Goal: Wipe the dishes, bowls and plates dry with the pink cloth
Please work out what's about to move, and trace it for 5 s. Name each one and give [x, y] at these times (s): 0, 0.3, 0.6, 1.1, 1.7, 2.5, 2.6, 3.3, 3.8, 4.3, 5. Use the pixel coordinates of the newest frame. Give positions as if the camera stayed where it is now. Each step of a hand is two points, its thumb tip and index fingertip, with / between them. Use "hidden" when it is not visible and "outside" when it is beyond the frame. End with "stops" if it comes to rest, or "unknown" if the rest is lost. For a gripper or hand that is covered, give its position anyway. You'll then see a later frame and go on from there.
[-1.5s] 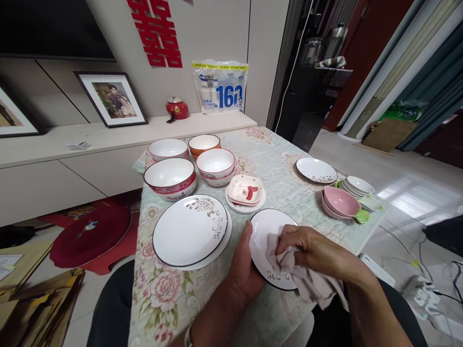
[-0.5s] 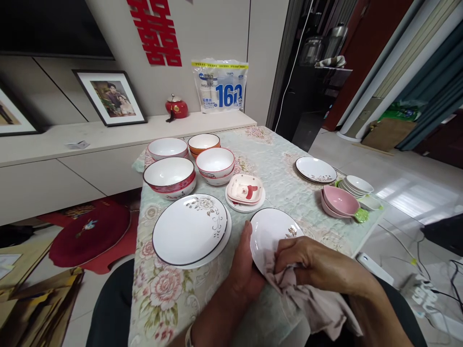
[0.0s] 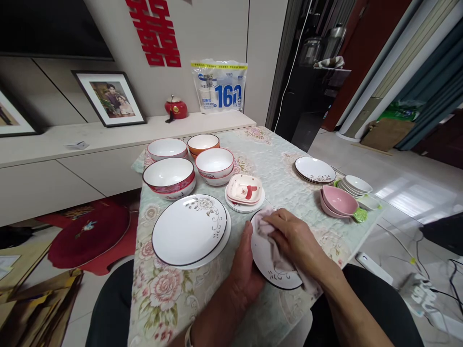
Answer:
small white floral plate with dark rim: [279, 250] [277, 248] [278, 249] [275, 244] [279, 241] [297, 225] [291, 232] [282, 244] stops
pink cloth: [284, 253] [307, 288] [288, 253] [292, 272] [264, 258] [338, 242] [328, 245] [283, 211] [262, 222] [259, 232] [262, 233]
left hand: [252, 222]/[272, 218] [252, 221]/[278, 220] [252, 222]/[273, 218] [249, 220]/[274, 219] [248, 217]/[274, 219] [275, 234]/[274, 220] [277, 237]/[274, 220] [278, 240]/[271, 220] [283, 251]/[274, 227] [283, 253]/[274, 229] [247, 220]/[270, 218]
right hand: [275, 230]/[262, 226] [291, 272]/[274, 280] [280, 225]/[270, 219] [277, 254]/[264, 253] [279, 264]/[253, 247] [320, 211]/[318, 194] [313, 212]/[308, 197] [284, 213]/[275, 206] [264, 231]/[254, 223] [262, 235]/[253, 233] [264, 238]/[256, 236]

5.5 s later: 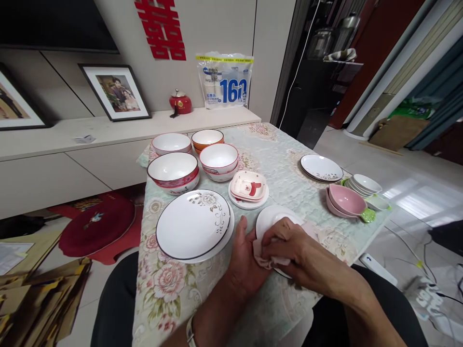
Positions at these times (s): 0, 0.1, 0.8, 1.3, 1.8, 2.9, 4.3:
pink cloth: [269, 257] [288, 259] [298, 283] [292, 246] [308, 278] [309, 296] [322, 264]
left hand: [248, 215]/[277, 219] [249, 215]/[277, 216] [249, 214]/[280, 218] [258, 221]/[275, 217] [258, 222]/[280, 220] [259, 219]/[279, 216] [269, 227]/[271, 218]
right hand: [270, 255]/[263, 264] [270, 238]/[261, 239] [279, 264]/[270, 277] [279, 212]/[275, 212] [279, 241]/[277, 243] [275, 264]/[270, 271] [305, 227]/[299, 223]

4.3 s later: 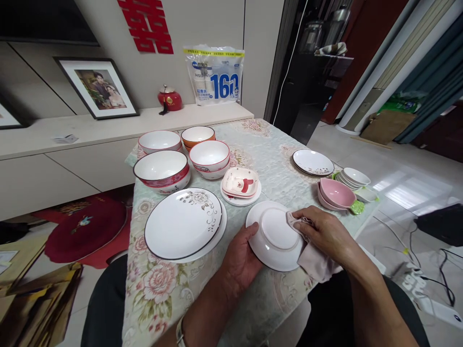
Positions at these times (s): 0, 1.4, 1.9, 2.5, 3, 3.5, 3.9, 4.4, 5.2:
small white floral plate with dark rim: [276, 235] [276, 237] [275, 242] [272, 253] [273, 253] [273, 253] [271, 244] [274, 243] [273, 250]
pink cloth: [313, 256] [291, 233] [296, 235] [281, 253] [286, 252] [286, 251] [295, 242] [296, 237] [284, 253]
left hand: [260, 223]/[263, 214] [270, 233]/[266, 215] [268, 232]/[269, 216] [273, 240]/[271, 227] [275, 240]/[272, 224] [274, 240]/[271, 223] [269, 233]/[268, 221] [258, 223]/[265, 212] [271, 239]/[265, 222]
right hand: [296, 221]/[291, 218] [274, 200]/[267, 200] [276, 198]/[269, 200] [255, 220]/[250, 222] [260, 215]/[256, 220] [262, 214]/[257, 218] [274, 203]/[270, 206] [275, 199]/[272, 200] [254, 220]/[246, 216]

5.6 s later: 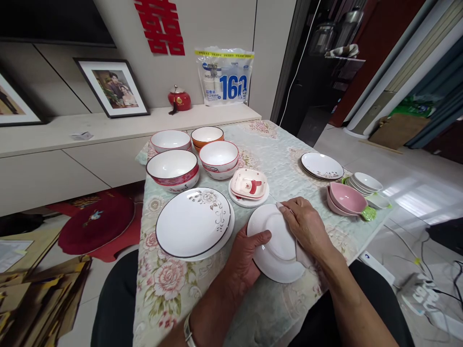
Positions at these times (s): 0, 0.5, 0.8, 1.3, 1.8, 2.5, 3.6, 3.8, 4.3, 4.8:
pink cloth: [302, 251] [301, 252] [307, 258] [304, 256] [293, 256] [294, 255] [309, 251] [301, 252] [309, 250] [300, 252]
left hand: [277, 234]/[271, 217] [274, 231]/[269, 215] [269, 226]/[269, 215] [264, 221]/[266, 213] [258, 217]/[270, 214] [276, 231]/[270, 218] stops
right hand: [281, 207]/[277, 209] [278, 216]/[268, 211] [280, 223]/[275, 221] [281, 218]/[277, 218] [271, 217]/[265, 215] [269, 215]/[261, 215] [289, 207]/[287, 212] [279, 209]/[275, 210] [290, 206]/[286, 209] [278, 210]/[273, 212]

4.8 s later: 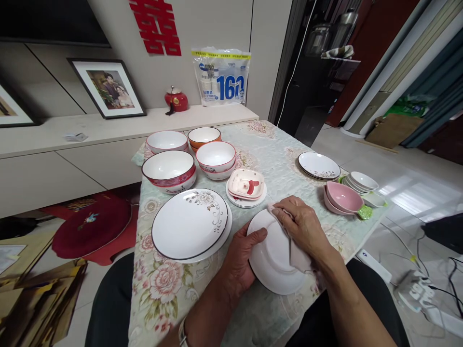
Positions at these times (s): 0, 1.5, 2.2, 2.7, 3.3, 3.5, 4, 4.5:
small white floral plate with dark rim: [278, 252] [278, 245] [277, 245] [277, 247] [274, 243] stops
pink cloth: [297, 252] [302, 251] [302, 252] [289, 252] [295, 257] [301, 253] [303, 262] [330, 280]
left hand: [271, 231]/[269, 218] [261, 227]/[259, 220] [267, 227]/[264, 215] [269, 227]/[265, 214] [264, 225]/[261, 213] [262, 223]/[262, 213] [264, 224]/[263, 213] [264, 223]/[266, 217]
right hand: [275, 210]/[271, 212] [280, 208]/[277, 210] [282, 207]/[278, 209] [267, 218]/[261, 216] [270, 216]/[264, 212] [279, 212]/[274, 211] [274, 225]/[272, 227] [288, 244]/[288, 246]

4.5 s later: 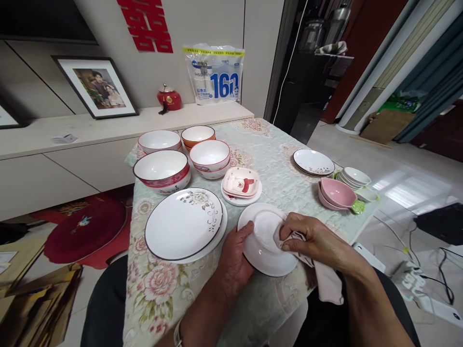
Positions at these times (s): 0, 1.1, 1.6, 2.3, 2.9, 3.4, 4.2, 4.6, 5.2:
small white floral plate with dark rim: [268, 239] [266, 226] [283, 236] [280, 235] [281, 227] [277, 229] [275, 232] [275, 233] [279, 237]
pink cloth: [323, 274] [306, 246] [313, 254] [320, 253] [319, 251] [306, 231] [294, 240] [273, 243] [283, 251]
left hand: [258, 220]/[260, 215] [271, 232]/[266, 218] [292, 265]/[309, 238] [274, 253]/[278, 223] [274, 253]/[275, 219] [272, 251]/[269, 220] [271, 256]/[270, 219] [271, 260]/[272, 220] [272, 262]/[274, 224]
right hand: [282, 240]/[282, 242] [292, 199]/[292, 204] [306, 192]/[293, 202] [292, 214]/[288, 199] [297, 208]/[293, 196] [297, 201]/[292, 188] [278, 219]/[270, 216] [260, 224]/[249, 222] [265, 236]/[253, 232]

